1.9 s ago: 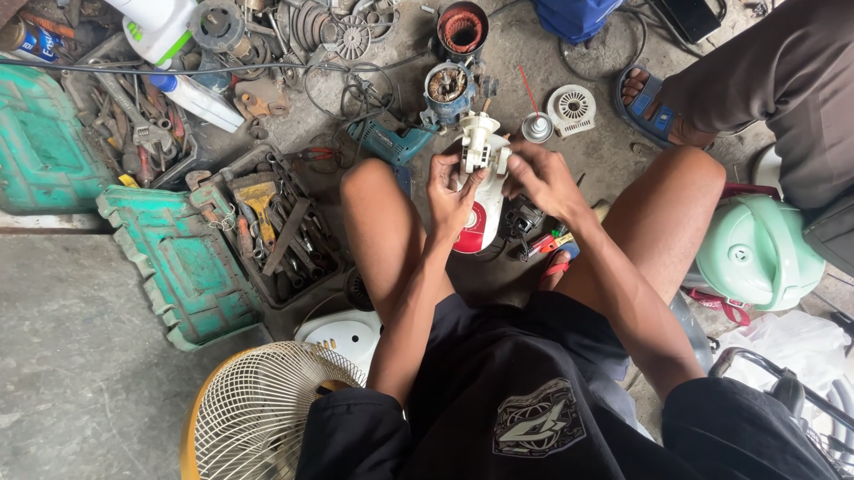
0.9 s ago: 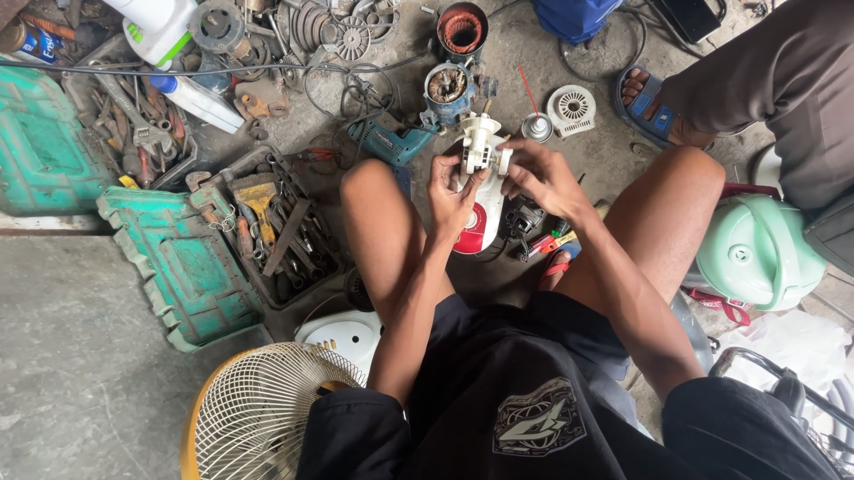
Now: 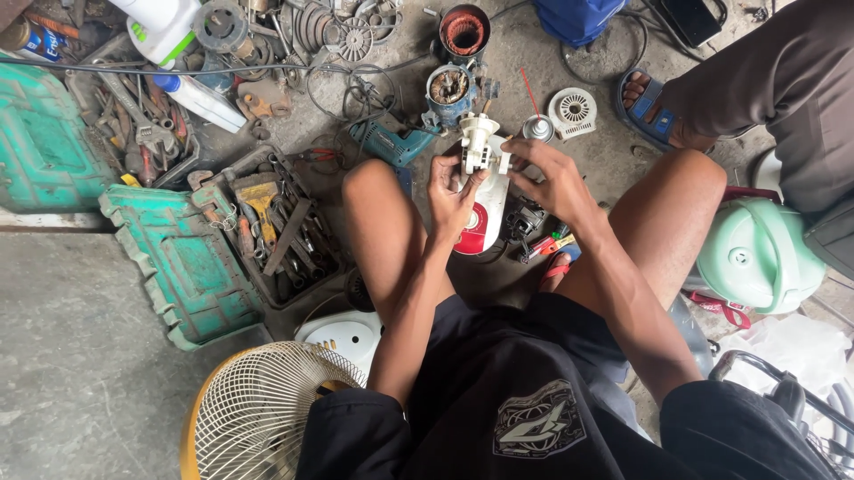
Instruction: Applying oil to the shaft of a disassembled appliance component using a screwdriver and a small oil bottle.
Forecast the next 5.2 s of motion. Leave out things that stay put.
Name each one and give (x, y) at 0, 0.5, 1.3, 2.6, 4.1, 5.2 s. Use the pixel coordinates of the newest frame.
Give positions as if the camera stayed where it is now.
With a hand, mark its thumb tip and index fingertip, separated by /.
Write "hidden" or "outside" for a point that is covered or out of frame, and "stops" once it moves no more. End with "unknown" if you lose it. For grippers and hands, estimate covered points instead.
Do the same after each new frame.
right hand: (508, 172)/(504, 145) (507, 175)/(508, 143) (519, 145)/(510, 176) (509, 174)/(507, 140) (498, 184)/(510, 143) (503, 163)/(500, 179)

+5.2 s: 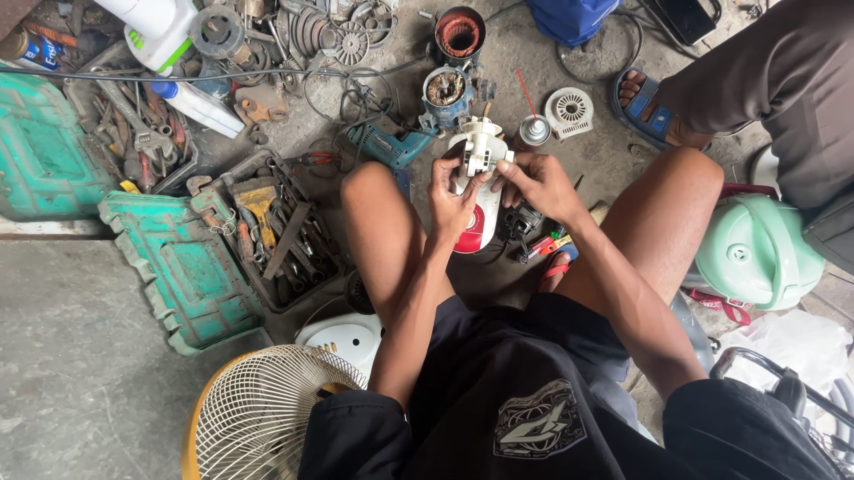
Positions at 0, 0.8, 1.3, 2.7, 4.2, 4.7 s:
right hand: (502, 164)/(498, 179) (509, 158)/(499, 174) (507, 163)/(503, 168) (505, 172)/(504, 150) (513, 156)/(501, 173) (514, 157)/(504, 159)

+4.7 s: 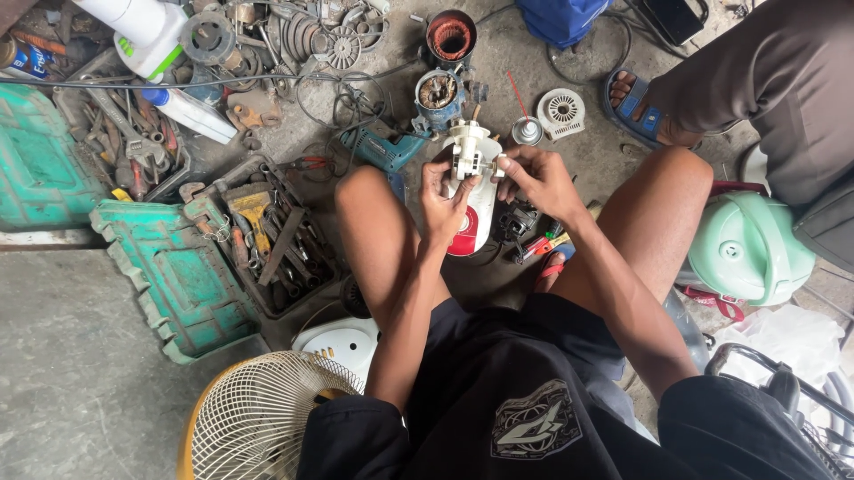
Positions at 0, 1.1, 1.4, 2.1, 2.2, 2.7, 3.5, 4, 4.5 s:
white and red fan base with neck joint: (474, 188) (495, 201) (495, 204) (489, 197) (479, 192) (478, 194) (474, 189) stops
left hand: (475, 180)/(453, 167) (507, 191)/(484, 174) (509, 191)/(483, 175) (497, 178)/(468, 166) (486, 172)/(452, 159) (486, 175)/(455, 154) (474, 164)/(451, 160) (476, 166)/(451, 162) (480, 170)/(454, 164)
right hand: (505, 160)/(496, 161) (494, 160)/(514, 153) (490, 150)/(513, 154) (498, 146)/(511, 134) (502, 144)/(502, 163) (496, 173)/(498, 147) (487, 176)/(496, 137) (486, 179)/(496, 141) (486, 176)/(490, 141)

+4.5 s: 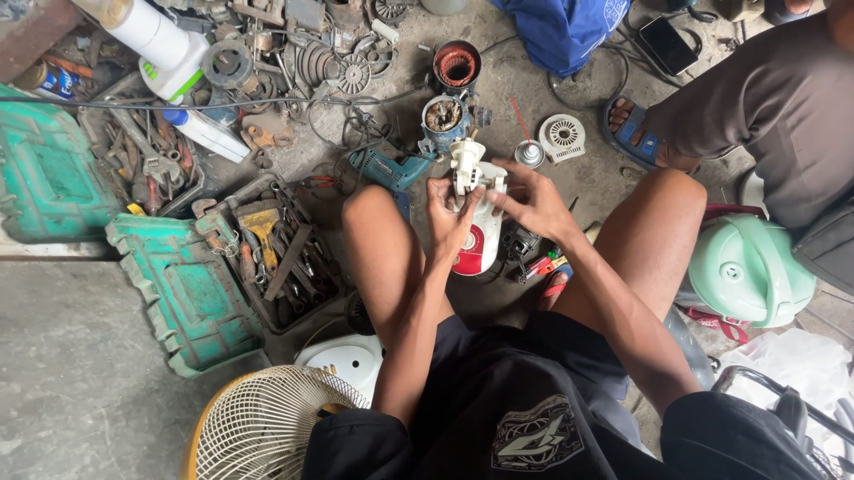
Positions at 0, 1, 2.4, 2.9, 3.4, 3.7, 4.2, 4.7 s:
white plastic knob with bolt: (499, 187) (503, 184) (503, 178) (508, 185) (504, 189) (503, 189) (517, 201) hidden
left hand: (483, 190)/(458, 184) (482, 192)/(457, 183) (488, 193)/(462, 184) (488, 193)/(462, 186) (484, 195)/(459, 188) (484, 196)/(458, 188) (499, 208)/(472, 194) (507, 213)/(482, 196)
right hand: (489, 195)/(493, 162) (504, 196)/(498, 168) (507, 174)/(502, 204) (520, 164)/(514, 196) (495, 207)/(506, 169) (500, 200)/(502, 187) (511, 180)/(512, 140) (510, 171)/(511, 162)

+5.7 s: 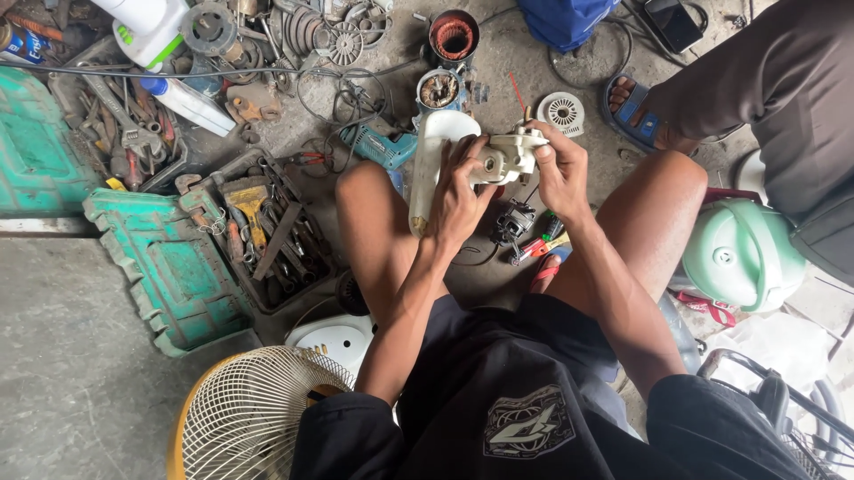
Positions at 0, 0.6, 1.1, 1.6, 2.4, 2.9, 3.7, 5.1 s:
white and red fan base with neck joint: (460, 160) (468, 165) (496, 178) (498, 181) (507, 209) (511, 217) (498, 223) (501, 220)
white plastic knob with bolt: hidden hidden hidden hidden (540, 170) (532, 174) (523, 185) (540, 196)
left hand: (502, 177)/(483, 164) (508, 185)/(507, 167) (541, 195)/(553, 169) (546, 194)/(562, 172) (511, 191)/(473, 153) (515, 195)/(485, 143) (500, 201)/(466, 163) (521, 207)/(486, 166)
right hand: (539, 142)/(518, 123) (590, 161)/(547, 139) (638, 153)/(586, 148) (648, 159)/(597, 150) (522, 183)/(534, 154) (530, 188)/(518, 180) (512, 218)/(530, 177) (531, 206)/(528, 184)

